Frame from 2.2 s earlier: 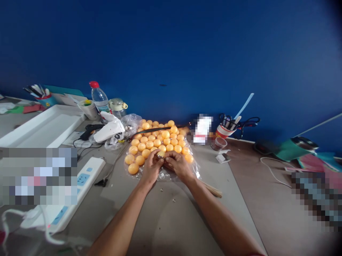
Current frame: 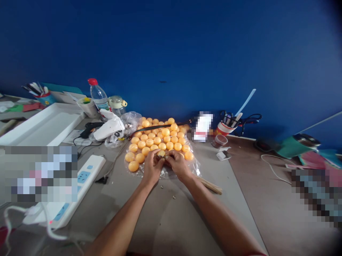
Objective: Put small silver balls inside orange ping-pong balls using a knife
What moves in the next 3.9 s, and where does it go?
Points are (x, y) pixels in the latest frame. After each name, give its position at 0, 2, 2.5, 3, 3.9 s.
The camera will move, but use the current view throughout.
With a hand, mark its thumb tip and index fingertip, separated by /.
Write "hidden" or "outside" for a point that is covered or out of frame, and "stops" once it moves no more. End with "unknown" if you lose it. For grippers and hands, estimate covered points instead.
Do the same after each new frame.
wooden-handled hammer: (194, 177) (179, 166) (179, 170) (178, 169) hidden
orange ping-pong ball with shiny metal piece: (161, 154) (153, 152) (155, 155) stops
left hand: (164, 158)/(160, 150) (151, 148)/(152, 149) (155, 149)/(155, 151) unknown
right hand: (166, 156)/(167, 158) (169, 158)/(167, 152) (165, 160)/(160, 157) (164, 161)/(160, 156) unknown

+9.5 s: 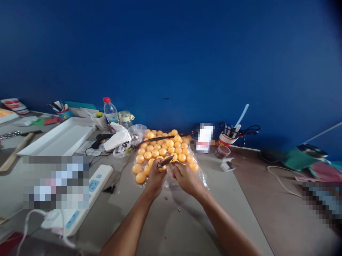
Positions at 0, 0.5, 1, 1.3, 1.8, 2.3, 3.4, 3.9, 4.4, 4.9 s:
wooden-handled hammer: (181, 175) (186, 171) (183, 176) (185, 174) (200, 183) (193, 184) (188, 182) stops
left hand: (167, 170)/(164, 162) (167, 170)/(164, 163) (168, 169)/(164, 163) (165, 163)/(162, 161) (154, 157)/(157, 160) (155, 157)/(157, 159) (153, 156)/(157, 158) (153, 157)/(156, 158) (152, 156)/(157, 159) (153, 157)/(158, 156)
right hand: (173, 165)/(174, 175) (176, 162)/(177, 172) (174, 165)/(174, 173) (176, 162)/(173, 165) (174, 175)/(175, 173) (171, 179)/(173, 180) (182, 170)/(177, 170) (170, 200)/(167, 201) (168, 196)/(165, 200) (171, 183)/(163, 187)

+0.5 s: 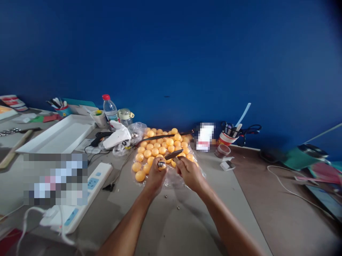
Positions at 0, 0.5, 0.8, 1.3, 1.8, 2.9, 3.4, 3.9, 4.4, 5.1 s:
wooden-handled hammer: (185, 171) (182, 175) (184, 173) (199, 182) (193, 183) (188, 181) stops
small silver ball: (166, 197) (166, 197) (166, 197) (166, 197) (166, 197) (166, 197) hidden hidden hidden (170, 164)
left hand: (166, 169)/(164, 162) (167, 168)/(163, 162) (165, 162)/(162, 160) (153, 156)/(157, 159) (154, 156)/(157, 158) (152, 156)/(156, 158) (153, 156)/(156, 158) (151, 155)/(157, 158) (153, 156)/(158, 155) (164, 162)/(160, 152)
right hand: (175, 161)/(177, 172) (174, 165)/(173, 173) (175, 161)/(172, 164) (174, 174)/(174, 173) (171, 178)/(173, 179) (181, 169)/(177, 169) (169, 199)/(166, 200) (168, 195)/(164, 199) (170, 182)/(163, 187) (172, 167)/(171, 165)

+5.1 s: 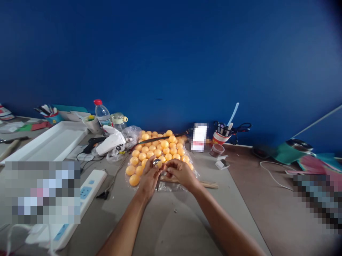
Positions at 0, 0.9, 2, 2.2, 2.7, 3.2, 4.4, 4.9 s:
orange ping-pong ball with shiny metal piece: (158, 164) (162, 165) (163, 167) stops
left hand: (159, 165)/(155, 155) (164, 170)/(161, 161) (167, 171)/(164, 162) stops

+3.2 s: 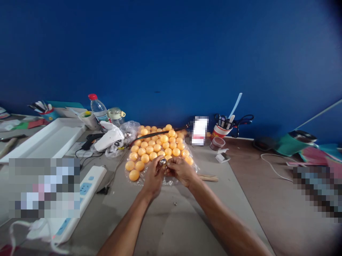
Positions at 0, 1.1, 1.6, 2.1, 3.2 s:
orange ping-pong ball with shiny metal piece: (162, 163) (163, 164) (162, 163) hidden (151, 160)

